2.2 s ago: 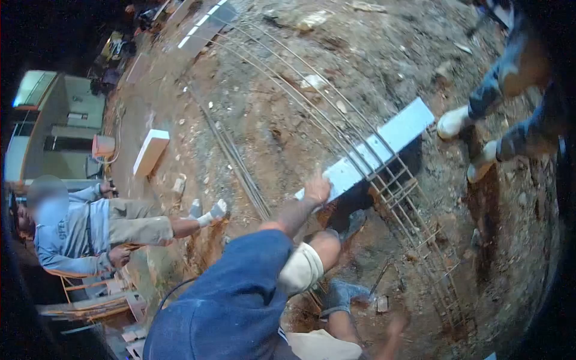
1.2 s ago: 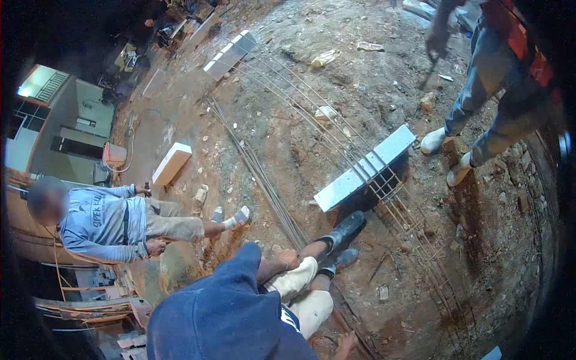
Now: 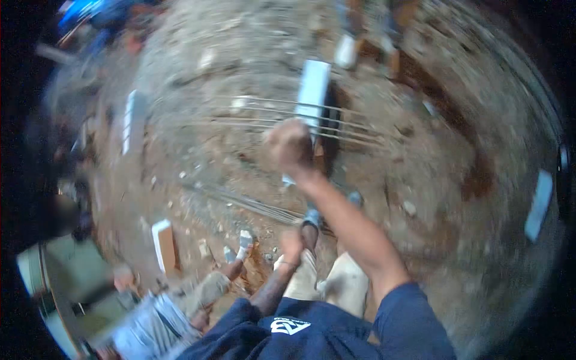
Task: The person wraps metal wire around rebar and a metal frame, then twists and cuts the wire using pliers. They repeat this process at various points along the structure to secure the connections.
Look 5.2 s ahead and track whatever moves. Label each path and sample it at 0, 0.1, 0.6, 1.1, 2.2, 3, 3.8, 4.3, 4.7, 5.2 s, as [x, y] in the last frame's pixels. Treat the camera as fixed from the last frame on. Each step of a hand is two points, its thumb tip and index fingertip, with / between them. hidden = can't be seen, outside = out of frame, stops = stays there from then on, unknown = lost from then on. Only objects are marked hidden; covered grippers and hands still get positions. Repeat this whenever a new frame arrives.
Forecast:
left hand: [294, 221]/[298, 234] [270, 218]/[275, 232] [274, 247]/[269, 248] [247, 191]/[245, 193] [195, 187]/[195, 183] [288, 108]/[291, 104] [345, 116]/[345, 110] [346, 120]/[348, 111] [338, 116]/[344, 109] [346, 128]/[349, 116]
right hand: [272, 146]/[278, 147] [330, 145]/[337, 150] [338, 242]/[341, 240] [361, 240]/[361, 241] [279, 234]/[283, 236] [320, 159]/[326, 157] [342, 141]/[347, 139] [349, 143]/[370, 135] unknown

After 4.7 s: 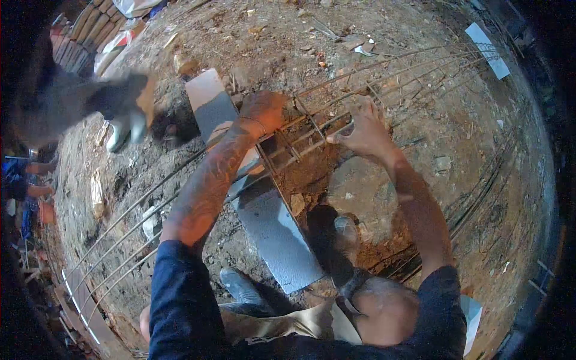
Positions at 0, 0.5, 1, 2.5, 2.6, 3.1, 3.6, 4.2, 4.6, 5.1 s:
thin tie wire: hidden hidden hidden [300, 105] [298, 110] [321, 131] [343, 152] [369, 172] [369, 187] [364, 185]
left hand: [282, 117]/[282, 102] [311, 120]/[297, 102] [311, 126]/[291, 108] [295, 81]/[303, 95] [281, 77]/[302, 94] [289, 105]/[305, 114] [315, 147]/[331, 155] [356, 182]/[355, 201] [369, 203]/[370, 216] [367, 201]/[365, 213]

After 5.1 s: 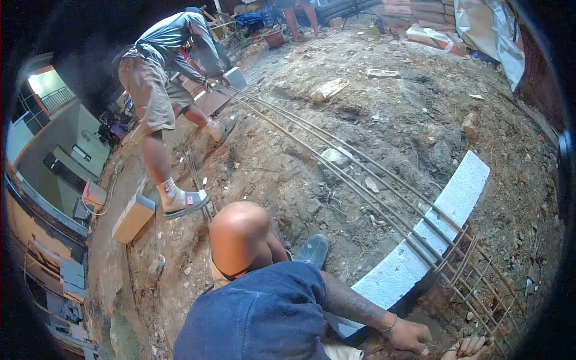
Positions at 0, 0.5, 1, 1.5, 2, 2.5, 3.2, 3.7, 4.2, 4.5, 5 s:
left hand: [427, 355]/[413, 357] [433, 346]/[414, 348] [420, 354]/[421, 355] [422, 353]/[422, 356] [425, 351]/[420, 348] [292, 87]/[284, 87] [420, 347]/[422, 341] [433, 344]/[421, 347] [435, 343]/[427, 341] [425, 350]/[425, 340] [414, 359]/[409, 355]
right hand: [492, 347]/[491, 339] [490, 345]/[486, 340] [485, 340]/[481, 336] [483, 342]/[490, 330] [491, 339]/[476, 345] [493, 349]/[479, 352] [489, 326]/[492, 316] [488, 335]/[490, 325] stops

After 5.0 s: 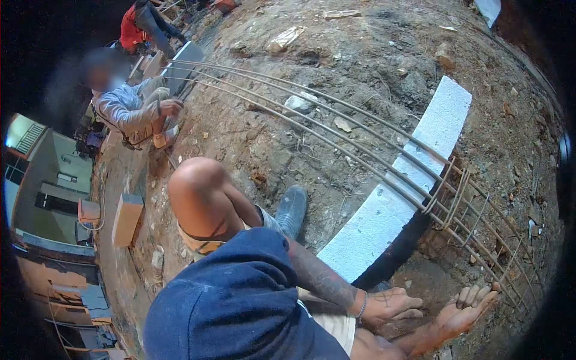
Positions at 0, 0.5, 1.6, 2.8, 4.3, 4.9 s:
thin tie wire: [436, 304] [437, 302] hidden [460, 255] [466, 254] [466, 251]
long rebar cage: [448, 194] [448, 194] [448, 194] [460, 206] [465, 199] [456, 197]
left hand: [413, 316]/[409, 312] [417, 311]/[411, 306] [413, 300]/[413, 288] [457, 257]/[476, 237] [472, 252]/[481, 242] [473, 246]/[478, 238]
right hand: [495, 294]/[496, 280] [494, 290]/[494, 278] [495, 293]/[493, 281] [463, 257]/[459, 256] [459, 256]/[458, 250] [462, 262]/[461, 257]

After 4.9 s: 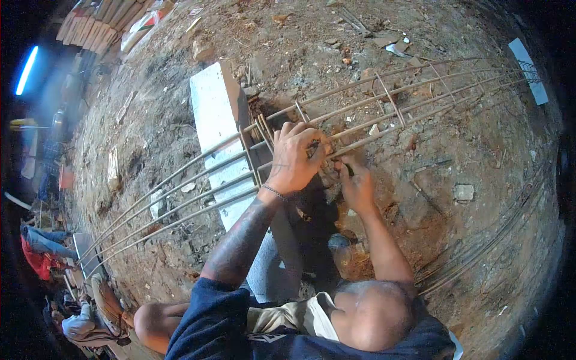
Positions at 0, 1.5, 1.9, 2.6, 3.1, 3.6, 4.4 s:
thin tie wire: [330, 157] [331, 164] [326, 164] [324, 161] [328, 165] [339, 178] [321, 164]
left hand: [325, 150]/[321, 140] [319, 165]/[312, 162] [318, 159]/[318, 159] [322, 159]/[313, 155] [320, 170]/[323, 157] [328, 184]/[329, 166] [324, 165]/[320, 161]
right hand: [343, 164]/[338, 161] [332, 170]/[335, 152] [335, 170]/[335, 154] [332, 162]/[335, 158] [335, 166]/[334, 156] [353, 170]/[355, 163] [337, 163]/[329, 167]

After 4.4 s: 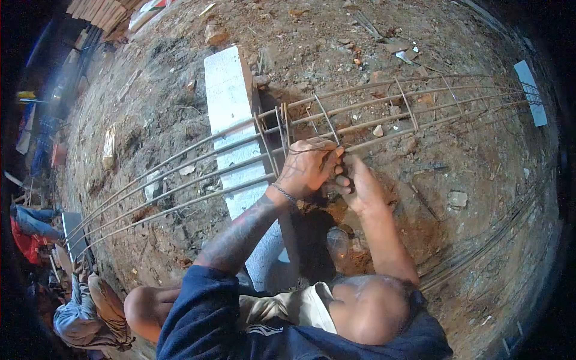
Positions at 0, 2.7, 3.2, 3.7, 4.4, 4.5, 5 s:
long-handled steel pliers: [417, 182] hidden hidden hidden [370, 225] [375, 215] [371, 217]
thin tie wire: [335, 153] hidden hidden hidden [347, 172] [347, 166] [348, 172]

